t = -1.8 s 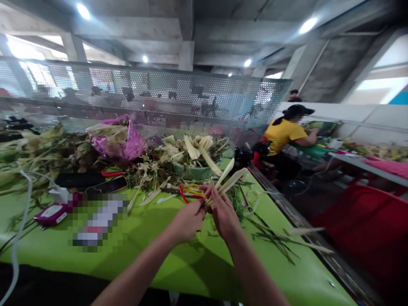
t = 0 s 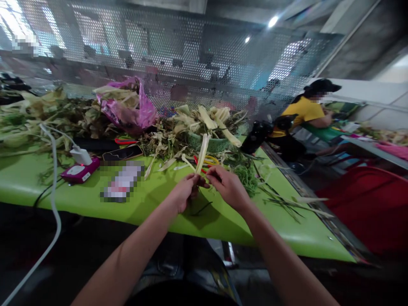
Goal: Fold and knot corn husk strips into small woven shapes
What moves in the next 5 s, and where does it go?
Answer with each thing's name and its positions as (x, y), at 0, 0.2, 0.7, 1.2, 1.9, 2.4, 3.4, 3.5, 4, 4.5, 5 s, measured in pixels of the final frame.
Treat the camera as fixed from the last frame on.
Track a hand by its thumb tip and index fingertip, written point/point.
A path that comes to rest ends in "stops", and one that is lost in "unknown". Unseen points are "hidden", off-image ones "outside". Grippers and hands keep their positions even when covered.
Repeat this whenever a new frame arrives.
bundle of pale corn husk strips: (199, 168) (203, 168) (207, 169) (213, 173) (213, 172) (214, 174) (226, 171) (214, 151) (201, 153) (206, 170) (210, 187)
left hand: (202, 174)/(202, 180) (203, 175)/(204, 183) (204, 181)/(206, 186) (206, 185)/(208, 192) (209, 186)/(207, 190) (204, 184)/(205, 194) (221, 178)/(217, 188) (213, 162)/(209, 172) (190, 159)/(192, 166) (189, 172)/(193, 173) (190, 181)/(189, 184)
right hand: (209, 177)/(208, 178) (212, 172)/(212, 174) (215, 174)/(216, 178) (212, 173)/(208, 171) (212, 173)/(208, 178) (211, 172)/(209, 176) (218, 176)/(217, 177) (215, 181)/(214, 183) (221, 177)/(209, 177) (224, 172)/(218, 175) (228, 164)/(224, 165)

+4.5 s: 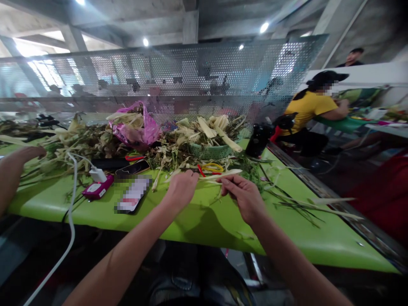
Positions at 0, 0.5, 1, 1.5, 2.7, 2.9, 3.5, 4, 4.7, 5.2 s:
bundle of pale corn husk strips: (207, 178) (212, 194) (213, 174) (200, 168) (198, 171) (198, 171) (201, 177) (193, 173) (213, 200) (196, 168)
left hand: (191, 181)/(196, 182) (193, 190)/(193, 193) (205, 183)/(209, 191) (189, 173)/(191, 179) (197, 178)/(195, 180) (198, 177)/(195, 180) (196, 183)/(196, 187) (195, 180)/(196, 184) (201, 197)/(203, 201) (196, 174)/(195, 178)
right hand: (222, 179)/(218, 182) (224, 170)/(222, 172) (212, 179)/(211, 183) (204, 204)/(207, 211) (212, 186)/(208, 179) (202, 189)/(202, 182) (211, 187)/(211, 185) (206, 186)/(210, 179) (214, 183)/(210, 184) (209, 189)/(208, 191)

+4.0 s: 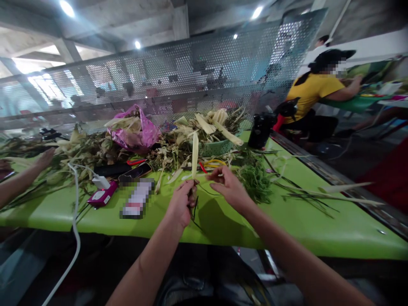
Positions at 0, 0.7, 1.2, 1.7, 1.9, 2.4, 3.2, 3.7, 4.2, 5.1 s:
bundle of pale corn husk strips: (194, 173) (216, 198) (197, 167) (194, 168) (198, 169) (202, 180) (206, 183) stops
left hand: (196, 180)/(198, 183) (205, 196)/(206, 200) (196, 173)/(196, 177) (194, 173)/(193, 178) (194, 177)/(195, 181) (198, 188)/(198, 192) (204, 191)/(204, 195) (203, 193)/(200, 194) (201, 193)/(198, 194) (202, 191)/(201, 192)
right hand: (209, 184)/(212, 177) (216, 180)/(212, 182) (211, 187)/(211, 189) (203, 191)/(203, 192) (202, 187)/(202, 185) (218, 172)/(211, 172) (201, 188)/(202, 191) (200, 189)/(199, 193) (200, 192)/(199, 192) (203, 187)/(207, 193)

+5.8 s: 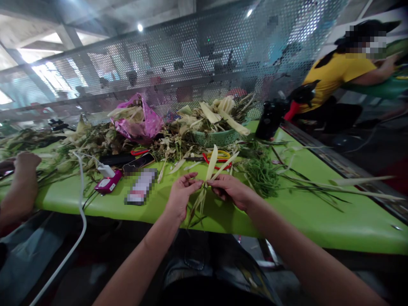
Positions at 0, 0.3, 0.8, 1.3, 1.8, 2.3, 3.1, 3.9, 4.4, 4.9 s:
bundle of pale corn husk strips: (207, 183) (204, 184) (200, 191) (198, 190) (198, 188) (199, 190) (202, 192) (203, 191) (197, 177) (198, 177)
left hand: (202, 182)/(196, 174) (205, 184)/(199, 180) (201, 190)/(202, 184) (203, 193)/(202, 184) (202, 187)/(204, 190) (203, 186)/(203, 190) (203, 191)/(201, 186) (201, 193)/(207, 187) (207, 194)/(213, 192) (203, 190)/(208, 186)
right hand: (205, 181)/(213, 188) (203, 185)/(209, 189) (208, 190)/(208, 191) (206, 182)/(205, 184) (203, 178)/(200, 174) (207, 186)/(200, 183) (209, 194)/(206, 194) (208, 189)/(206, 181) unknown

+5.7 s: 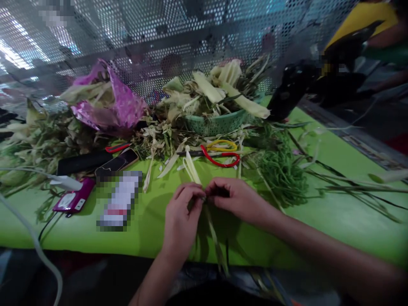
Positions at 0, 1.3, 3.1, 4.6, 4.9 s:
bundle of pale corn husk strips: (203, 199) (204, 197) (200, 205) (207, 203) (209, 206)
left hand: (198, 198)/(205, 197) (200, 199)/(203, 199) (192, 190)/(185, 195) (203, 195)/(205, 193) (204, 195)/(203, 193)
right hand: (211, 199)/(207, 198) (215, 204)/(208, 192) (221, 192)/(220, 198) (233, 177)/(230, 164) (210, 200)/(202, 190)

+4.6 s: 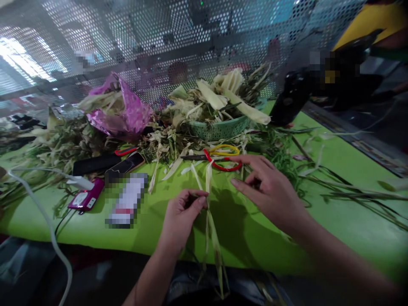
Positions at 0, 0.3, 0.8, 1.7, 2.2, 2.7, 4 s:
bundle of pale corn husk strips: (208, 205) (209, 207) (207, 207) (207, 207) (208, 208) (208, 207) (197, 211)
left hand: (203, 197)/(206, 196) (204, 198)/(204, 196) (206, 198)/(200, 190) (201, 203)/(205, 202) (205, 206)/(205, 205) (202, 203)/(206, 198) (186, 195)/(183, 199)
right hand: (232, 180)/(229, 168) (210, 202)/(203, 193) (212, 202)/(212, 205) (213, 202)/(214, 206) (213, 200)/(214, 204) (213, 201)/(214, 204) (213, 205)/(214, 210)

